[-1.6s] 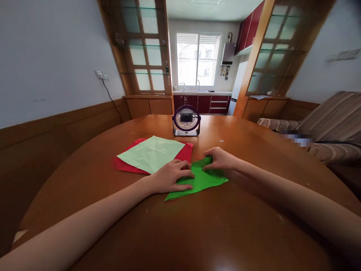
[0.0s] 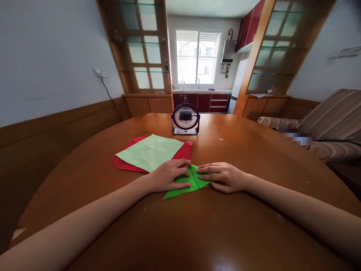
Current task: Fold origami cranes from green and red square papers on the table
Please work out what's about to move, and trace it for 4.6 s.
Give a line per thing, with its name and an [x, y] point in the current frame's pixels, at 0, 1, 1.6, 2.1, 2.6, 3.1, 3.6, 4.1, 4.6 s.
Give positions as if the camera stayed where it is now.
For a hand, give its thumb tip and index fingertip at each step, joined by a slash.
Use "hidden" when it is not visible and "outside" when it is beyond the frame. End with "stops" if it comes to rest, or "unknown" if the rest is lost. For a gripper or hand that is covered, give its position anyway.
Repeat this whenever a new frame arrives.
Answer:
left hand: [190, 187]/[188, 179] [190, 187]/[199, 173] [187, 192]/[200, 182] [188, 193]/[199, 186] [188, 197]/[200, 186] [188, 198]/[199, 187] [188, 199]/[199, 186] [187, 198]/[199, 186] [189, 194]/[200, 182]
right hand: [211, 184]/[198, 180] [211, 187]/[199, 185] [217, 184]/[208, 183] [220, 187]/[212, 185] [233, 175]/[233, 182] [206, 173]/[199, 174] [218, 178]/[209, 180] [234, 185]/[225, 187] [228, 177]/[228, 183]

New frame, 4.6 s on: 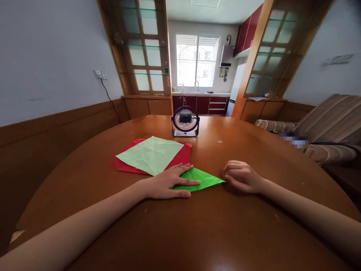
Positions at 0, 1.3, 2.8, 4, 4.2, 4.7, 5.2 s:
bright green folded origami paper: [196, 179] [195, 188] [197, 168] [197, 179] [197, 178] [200, 173] [199, 171]
left hand: [189, 196]/[200, 183] [187, 188]/[195, 182] [188, 175]/[189, 174] [190, 183]/[189, 176] [189, 182]/[189, 176] [187, 176]/[192, 175] [188, 180]/[194, 177]
right hand: [227, 179]/[227, 185] [204, 176]/[197, 174] [203, 177]/[198, 175] [204, 179]/[199, 173] [204, 177]/[199, 171] [208, 185]/[198, 166] [211, 178]/[202, 171]

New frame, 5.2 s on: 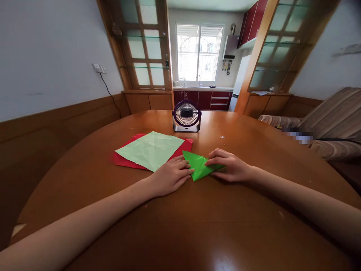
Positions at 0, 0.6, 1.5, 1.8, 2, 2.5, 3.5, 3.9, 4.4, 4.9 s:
left hand: [190, 176]/[196, 173] [185, 183]/[196, 185] [184, 189]/[196, 189] [184, 189]/[196, 189] [183, 188]/[197, 190] [183, 188]/[198, 191] unknown
right hand: [213, 174]/[205, 167] [219, 185]/[213, 148] [218, 174]/[218, 176] [212, 166]/[216, 171] [212, 168]/[216, 163] [212, 167]/[206, 166] stops

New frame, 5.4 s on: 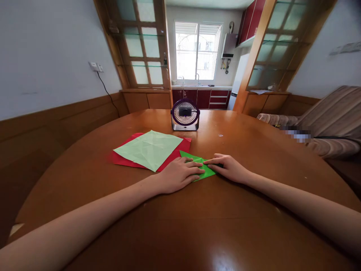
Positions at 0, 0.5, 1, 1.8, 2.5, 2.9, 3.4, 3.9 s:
left hand: [199, 176]/[205, 173] [201, 179]/[205, 169] [199, 181]/[207, 166] stops
right hand: [210, 166]/[203, 165] [210, 166]/[203, 165] [210, 166]/[204, 165] [210, 166]/[203, 165] [211, 169]/[205, 167] [210, 184]/[198, 181] [226, 177]/[219, 177] [228, 171]/[228, 175]

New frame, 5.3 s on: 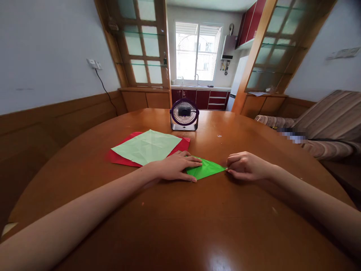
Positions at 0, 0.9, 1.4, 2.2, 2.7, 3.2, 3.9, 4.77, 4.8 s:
bright green folded origami paper: [203, 168] [203, 168] [201, 167] [200, 168] [198, 167] [199, 166] [197, 163] [204, 158] [204, 158]
left hand: [197, 183]/[204, 166] [199, 182]/[206, 166] [206, 180]/[205, 164] [199, 181]/[202, 158] [202, 180]/[202, 150] [201, 180]/[201, 171] [199, 177]/[194, 178] [196, 169]/[195, 171] [196, 169]/[194, 170]
right hand: [229, 172]/[233, 178] [226, 175]/[213, 170] [220, 182]/[209, 178] [217, 181]/[211, 180] [207, 173]/[202, 172] [204, 169]/[202, 166] [208, 168]/[197, 163] [210, 168]/[205, 167] [209, 167]/[205, 167]

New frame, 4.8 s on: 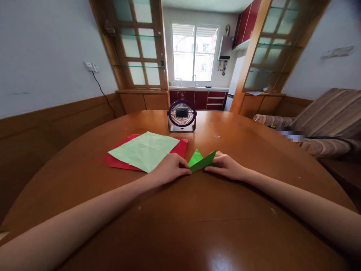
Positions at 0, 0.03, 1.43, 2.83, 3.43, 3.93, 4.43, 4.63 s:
bright green folded origami paper: [200, 161] [200, 160] [195, 161] [205, 174] [196, 154] [192, 156] [187, 155] [186, 155]
left hand: [193, 172]/[191, 174] [192, 172]/[191, 173] [190, 172]/[172, 169] [193, 172]/[187, 170] [191, 156]/[189, 152] [189, 149]/[187, 153] [185, 147]/[182, 149] [183, 146]/[180, 148]
right hand: [206, 171]/[202, 170] [206, 169]/[201, 169] [196, 173]/[184, 165] [206, 174]/[209, 166] [199, 157]/[200, 151] [196, 158]/[198, 155] [199, 154]/[201, 157] [201, 151]/[205, 159]

